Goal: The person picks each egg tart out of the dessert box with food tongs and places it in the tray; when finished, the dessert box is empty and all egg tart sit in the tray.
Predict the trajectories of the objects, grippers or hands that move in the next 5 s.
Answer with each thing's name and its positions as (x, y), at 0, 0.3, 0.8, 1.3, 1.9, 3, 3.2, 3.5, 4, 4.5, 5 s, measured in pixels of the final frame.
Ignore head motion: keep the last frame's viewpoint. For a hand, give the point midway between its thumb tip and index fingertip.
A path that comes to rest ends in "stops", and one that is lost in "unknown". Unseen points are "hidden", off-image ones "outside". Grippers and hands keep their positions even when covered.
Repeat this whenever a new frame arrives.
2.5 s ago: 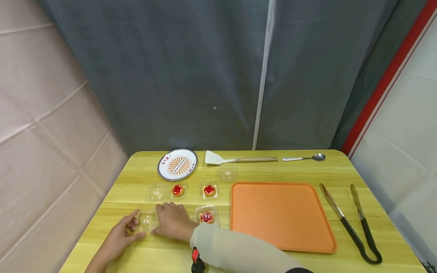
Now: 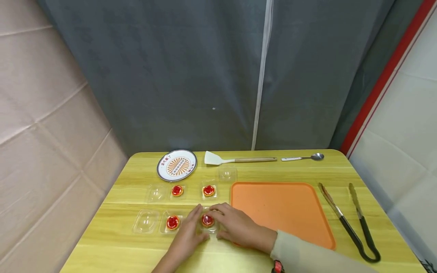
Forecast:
clear plastic dome lid: (208, 219) (208, 219) (208, 219) (209, 220) (209, 219) (208, 216) (204, 212) (204, 206) (203, 208) (201, 205) (197, 200)
left hand: (204, 223) (205, 222) (205, 223) (206, 222) (206, 222) (206, 220) (203, 215) (202, 210) (202, 205) (197, 206) (195, 201)
right hand: (210, 227) (209, 228) (208, 227) (209, 226) (207, 223) (206, 215) (205, 210) (208, 202) (208, 200) (204, 205) (202, 200)

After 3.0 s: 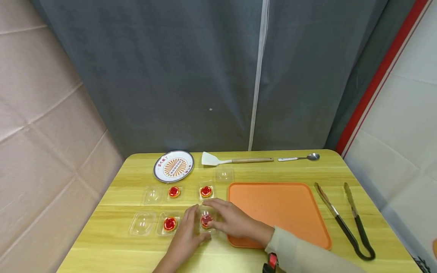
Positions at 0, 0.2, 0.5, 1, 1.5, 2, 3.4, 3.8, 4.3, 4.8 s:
clear plastic dome lid: (206, 217) (202, 213) (201, 206) (200, 209) (198, 206) (194, 201) (252, 171) stops
left hand: (203, 221) (200, 215) (199, 211) (199, 206) (194, 207) (192, 202) (247, 177) (248, 177) (247, 173) (245, 168)
right hand: (203, 215) (202, 211) (205, 202) (206, 201) (202, 205) (199, 201) (256, 171) (257, 171) (259, 169) (261, 169)

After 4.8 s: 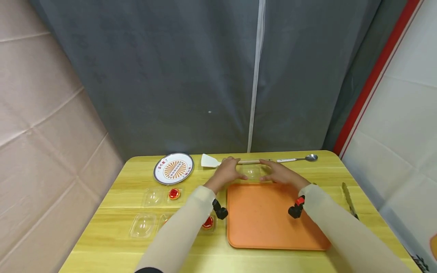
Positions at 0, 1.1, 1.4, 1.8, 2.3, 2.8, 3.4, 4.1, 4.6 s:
metal food tongs with black handles: (349, 208) (349, 208) (349, 208) (349, 208) (340, 213) (340, 213) (333, 204) (268, 190) (224, 184)
left hand: (244, 169) (183, 190) (174, 191) (173, 193) stops
right hand: (260, 170) (305, 189) (334, 198) (343, 208) (346, 212) (345, 210) (338, 200) (261, 187) (214, 186)

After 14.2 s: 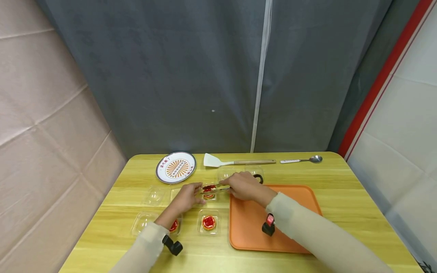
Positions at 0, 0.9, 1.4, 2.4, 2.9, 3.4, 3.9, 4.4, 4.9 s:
metal food tongs with black handles: (231, 184) (233, 182) (240, 180) (274, 181) (286, 184) (289, 189) (289, 197) (290, 196) (292, 192)
egg tart with red topping: (208, 193) (209, 192) (214, 188) (243, 185) (254, 192) (254, 199) (254, 199) (257, 196) (259, 195)
right hand: (223, 189) (223, 187) (229, 185) (262, 185) (276, 187) (280, 191) (280, 199) (281, 197) (283, 195)

